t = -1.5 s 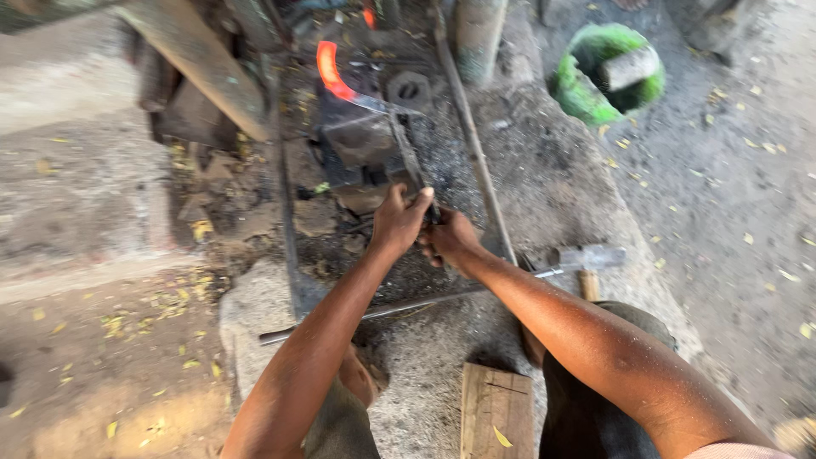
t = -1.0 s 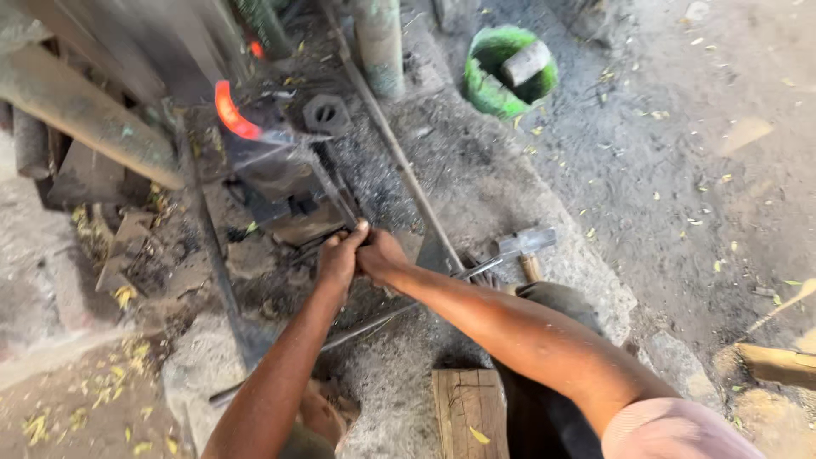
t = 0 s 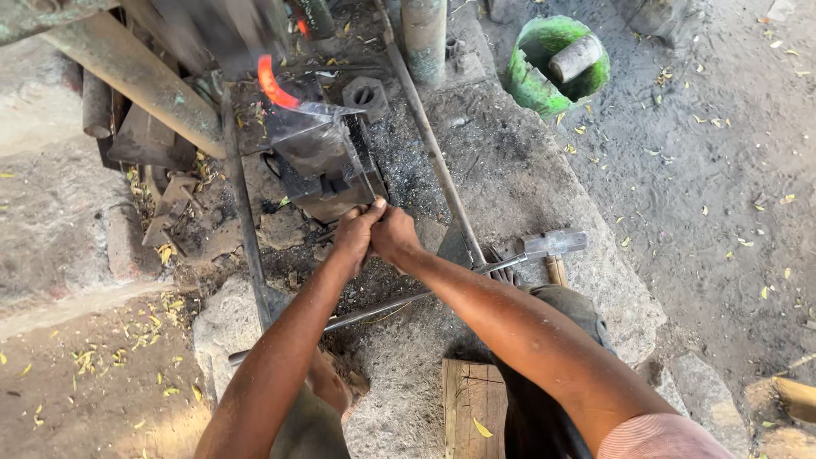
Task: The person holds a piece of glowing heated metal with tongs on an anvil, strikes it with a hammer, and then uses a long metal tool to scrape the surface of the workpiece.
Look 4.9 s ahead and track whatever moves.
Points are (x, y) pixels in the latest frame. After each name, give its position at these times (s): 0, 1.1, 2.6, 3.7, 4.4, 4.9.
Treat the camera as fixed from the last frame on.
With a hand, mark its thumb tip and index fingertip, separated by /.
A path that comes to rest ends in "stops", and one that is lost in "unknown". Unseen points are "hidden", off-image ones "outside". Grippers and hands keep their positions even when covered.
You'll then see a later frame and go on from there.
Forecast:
long metal tongs: (360, 166) (363, 173) (403, 198) (384, 187) (371, 189) (353, 188)
curved heated metal blade: (286, 101) (293, 118) (303, 137) (292, 129) (287, 130) (279, 129)
left hand: (379, 200)/(384, 214) (390, 202)/(395, 212) (436, 221)/(436, 236) (417, 211)/(422, 228) (400, 212)/(408, 229) (382, 213)/(389, 234)
right hand: (374, 213)/(373, 223) (376, 223)/(389, 219) (433, 241)/(436, 250) (411, 235)/(417, 245) (393, 237)/(401, 243) (376, 232)/(376, 240)

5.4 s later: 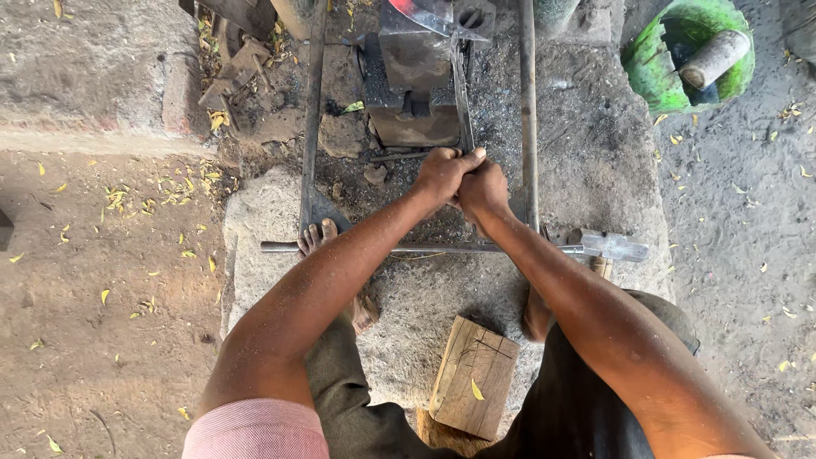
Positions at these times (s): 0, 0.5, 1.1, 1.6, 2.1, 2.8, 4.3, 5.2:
long metal tongs: (464, 115) (467, 99) (474, 101) (491, 112) (508, 122) (542, 136) (516, 143) (498, 132)
curved heated metal blade: (421, 15) (443, 13) (450, 14) (454, 17) (459, 24) (471, 37) (469, 56) (473, 49)
left hand: (480, 150)/(475, 170) (479, 134)/(474, 157) (485, 138)/(480, 159) (504, 149)/(496, 170) (524, 158)/(516, 178) (573, 168)/(564, 191) (546, 181)/(542, 199) (520, 165)/(516, 183)
right hand: (465, 165)/(462, 173) (461, 151)/(459, 164) (468, 153)/(465, 163) (482, 164)/(484, 173) (503, 176)/(507, 180) (545, 195)/(546, 202) (525, 196)/(521, 205) (504, 180)/(499, 193)

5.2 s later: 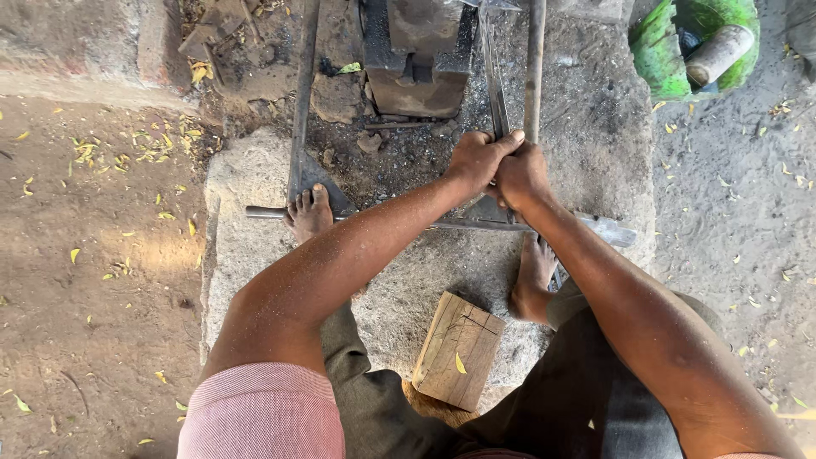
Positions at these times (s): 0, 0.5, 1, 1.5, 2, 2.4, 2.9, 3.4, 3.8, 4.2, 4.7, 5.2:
long metal tongs: (497, 97) (486, 90) (475, 79) (479, 60) (479, 66) (487, 81) (500, 90) (514, 95) (513, 101) (514, 111) (522, 117) (536, 129)
curved heated metal blade: (479, 3) (474, 2) hidden hidden hidden hidden hidden (482, 0) outside outside outside (494, 22)
left hand: (517, 134)/(510, 154) (505, 128)/(500, 147) (490, 117)/(480, 142) (487, 97)/(478, 126) (492, 102)/(485, 131) (507, 115)/(500, 140) (522, 124)/(517, 146) (541, 128)/(533, 153) (542, 135)/(537, 160) (544, 150)/(534, 174) (551, 154)/(543, 182) (562, 176)/(546, 200)
right hand: (499, 149)/(492, 163) (489, 142)/(479, 155) (475, 130)/(466, 147) (471, 111)/(461, 126) (476, 117)/(467, 134) (487, 131)/(478, 144) (501, 142)/(494, 155) (518, 147)/(512, 161) (517, 156)/(512, 167) (523, 169)/(518, 176) (529, 175)/(526, 186) (542, 194)/(534, 211)

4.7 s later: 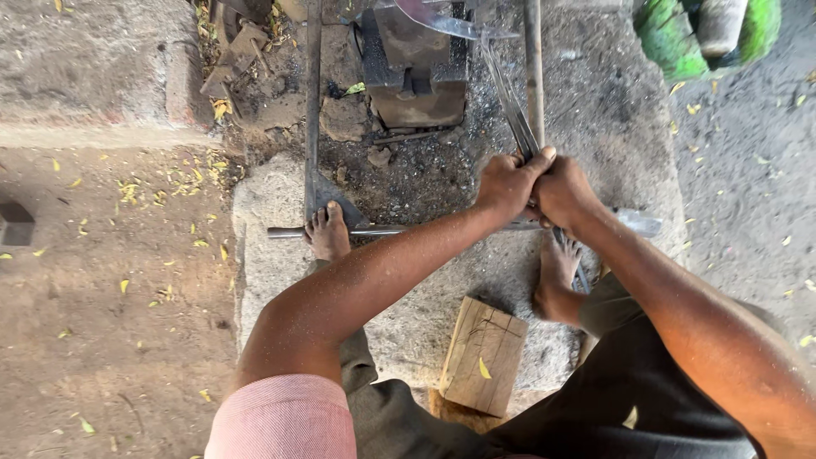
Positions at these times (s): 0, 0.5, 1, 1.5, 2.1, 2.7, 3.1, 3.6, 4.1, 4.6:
long metal tongs: (516, 120) (532, 130) (515, 108) (496, 98) (470, 84) (456, 74) (474, 76) (499, 85) (520, 97) (530, 110)
curved heated metal blade: (436, 22) (478, 36) hidden hidden hidden hidden hidden hidden outside (457, 11)
left hand: (548, 152)/(545, 180) (563, 172)/(551, 197) (538, 145)/(532, 174) (513, 132)/(506, 161) (478, 112)/(473, 141) (466, 98)/(464, 126) (489, 108)/(483, 138) (521, 117)/(514, 147) (546, 129)/(541, 156) (568, 145)/(559, 174)
right hand: (530, 174)/(530, 186) (545, 191)/(540, 209) (516, 163)/(510, 177) (498, 146)/(490, 160) (463, 129)/(456, 141) (449, 119)/(445, 133) (474, 124)/(467, 140) (503, 132)/(496, 146) (529, 150)/(523, 164) (544, 167)/(540, 185)

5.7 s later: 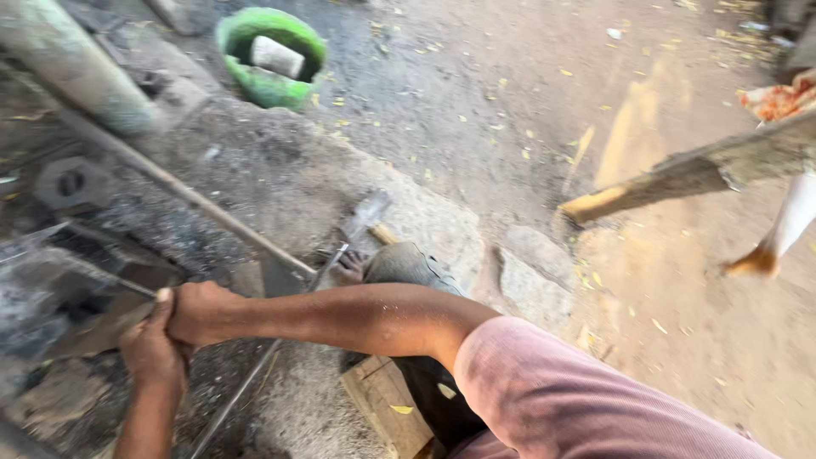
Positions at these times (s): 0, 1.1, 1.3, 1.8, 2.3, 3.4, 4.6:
long metal tongs: (112, 277) (158, 247) (149, 246) (147, 245) (161, 247) (173, 264) (114, 286)
curved heated metal blade: (18, 247) (2, 222) outside outside outside outside hidden
left hand: (156, 294)/(174, 309) (203, 264)/(221, 272) (201, 264)/(219, 274) (202, 260)/(221, 284) (215, 258)/(240, 275) (218, 264)/(241, 275) (148, 295)/(182, 305)
right hand: (167, 321)/(184, 322) (198, 291)/(217, 291) (199, 294)/(218, 295) (212, 294)/(232, 293) (223, 278)/(232, 290) (228, 290)/(240, 296) (161, 309)/(178, 321)

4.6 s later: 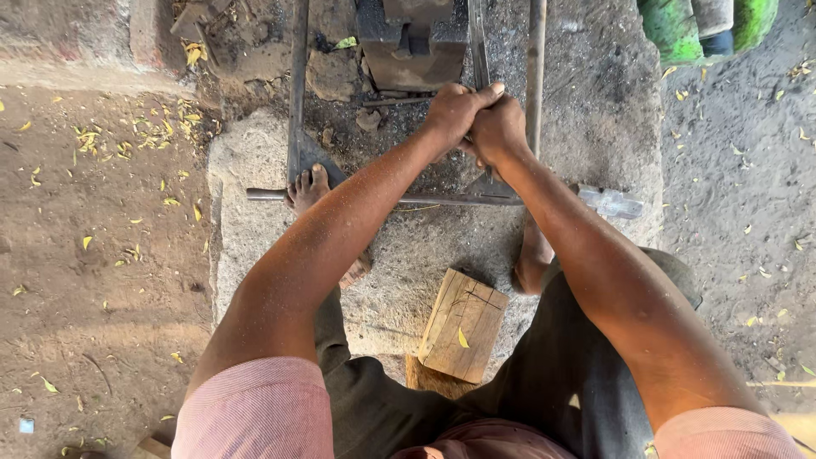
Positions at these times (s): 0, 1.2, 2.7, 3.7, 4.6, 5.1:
long metal tongs: (479, 54) (502, 63) (564, 94) (543, 67) (533, 53) (525, 49)
left hand: (494, 85)/(486, 115) (528, 92)/(519, 121) (606, 123)/(591, 155) (580, 100)/(566, 137) (568, 84)/(555, 123) (552, 79)/(541, 116)
right hand: (479, 103)/(471, 122) (505, 115)/(506, 130) (580, 149)/(570, 152) (549, 127)/(544, 138) (538, 112)/(534, 124) (528, 105)/(523, 120)

